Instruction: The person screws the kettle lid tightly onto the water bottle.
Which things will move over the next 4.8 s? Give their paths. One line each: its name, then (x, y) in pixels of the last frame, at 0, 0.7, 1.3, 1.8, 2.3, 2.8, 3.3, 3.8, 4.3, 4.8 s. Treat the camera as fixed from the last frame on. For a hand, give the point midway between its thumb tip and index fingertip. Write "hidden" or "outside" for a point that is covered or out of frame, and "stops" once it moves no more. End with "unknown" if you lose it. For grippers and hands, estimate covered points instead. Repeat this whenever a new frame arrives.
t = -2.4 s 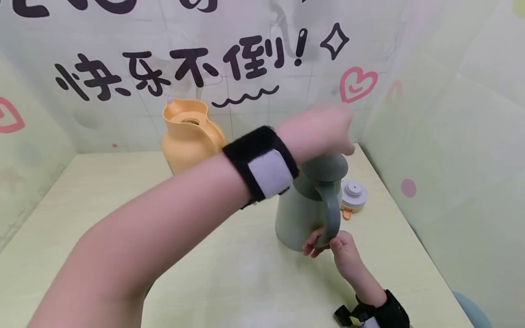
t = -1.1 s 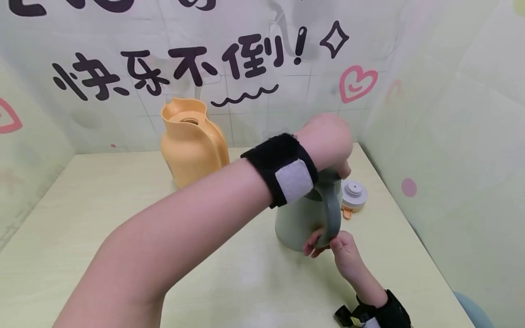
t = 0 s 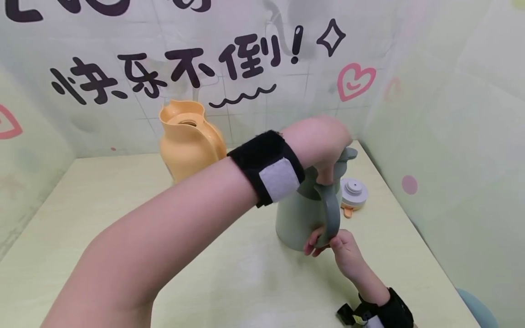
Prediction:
left hand: (319, 167) (318, 166) (329, 166) (324, 175) (323, 172) (323, 171) (326, 169) (323, 170) (322, 170) (333, 164)

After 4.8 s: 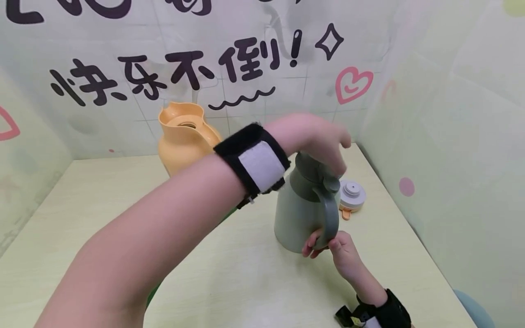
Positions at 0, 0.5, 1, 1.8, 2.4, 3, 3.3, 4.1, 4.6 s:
left hand: (333, 164) (328, 172) (325, 173) (328, 169) (322, 155) (278, 176) (279, 203) (284, 213) (284, 208)

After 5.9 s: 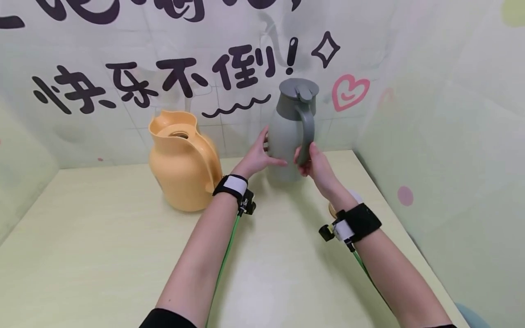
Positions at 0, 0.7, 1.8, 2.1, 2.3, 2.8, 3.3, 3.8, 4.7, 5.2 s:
gray-green thermos kettle: (291, 137) (290, 146) (288, 149) stops
dark gray kettle lid: (299, 88) (296, 99) (293, 105) stops
left hand: (272, 142) (270, 149) (268, 153) (268, 154) (267, 155) (266, 165) (262, 179) (217, 180) (202, 164) (186, 176)
right hand: (296, 150) (296, 154) (293, 158) (294, 159) (293, 159) (293, 158) (294, 156) (288, 175) (259, 192) (251, 194)

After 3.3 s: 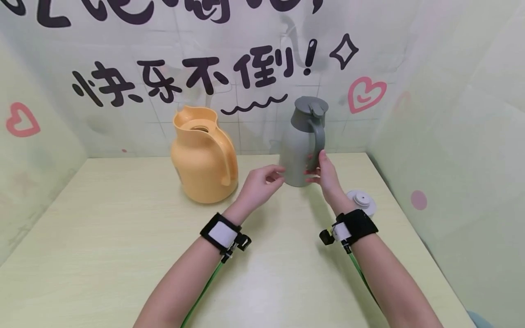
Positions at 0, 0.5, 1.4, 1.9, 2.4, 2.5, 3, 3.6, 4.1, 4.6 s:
orange thermos kettle: (204, 160) (204, 160) (205, 161) (208, 164) (208, 166) (208, 166) (215, 168) (233, 171) (249, 182) (264, 201)
left hand: (277, 175) (235, 173) (221, 158) (207, 168) (201, 170) (199, 170) (194, 170) (214, 179) (234, 198) (258, 222)
right hand: (308, 155) (302, 173) (273, 188) (265, 189) (256, 187) (254, 184) (241, 168) (256, 166) (274, 178) (290, 196)

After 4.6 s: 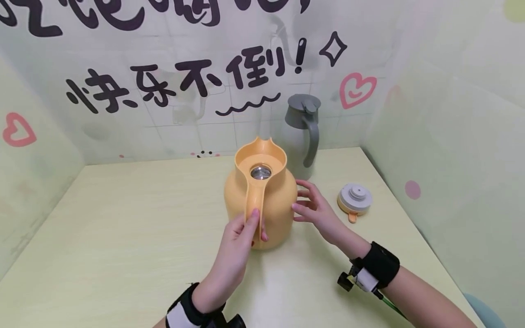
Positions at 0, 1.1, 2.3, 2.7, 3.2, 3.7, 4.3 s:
orange kettle lid with white underside: (354, 200) (354, 200) (354, 200) (352, 201) (351, 200) (352, 199) (343, 195)
left hand: (255, 218) (269, 228) (270, 234) (276, 236) (282, 240) stops
right hand: (286, 192) (291, 194) (331, 187) (333, 193) (337, 201) (338, 198) (327, 194)

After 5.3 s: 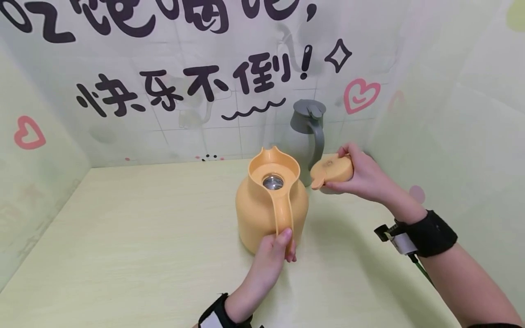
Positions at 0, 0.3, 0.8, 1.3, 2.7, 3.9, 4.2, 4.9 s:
orange kettle lid with white underside: (332, 172) (327, 159) (313, 142) (284, 151) (275, 165) stops
right hand: (325, 172) (320, 159) (308, 143) (281, 149) (269, 169) (271, 169) stops

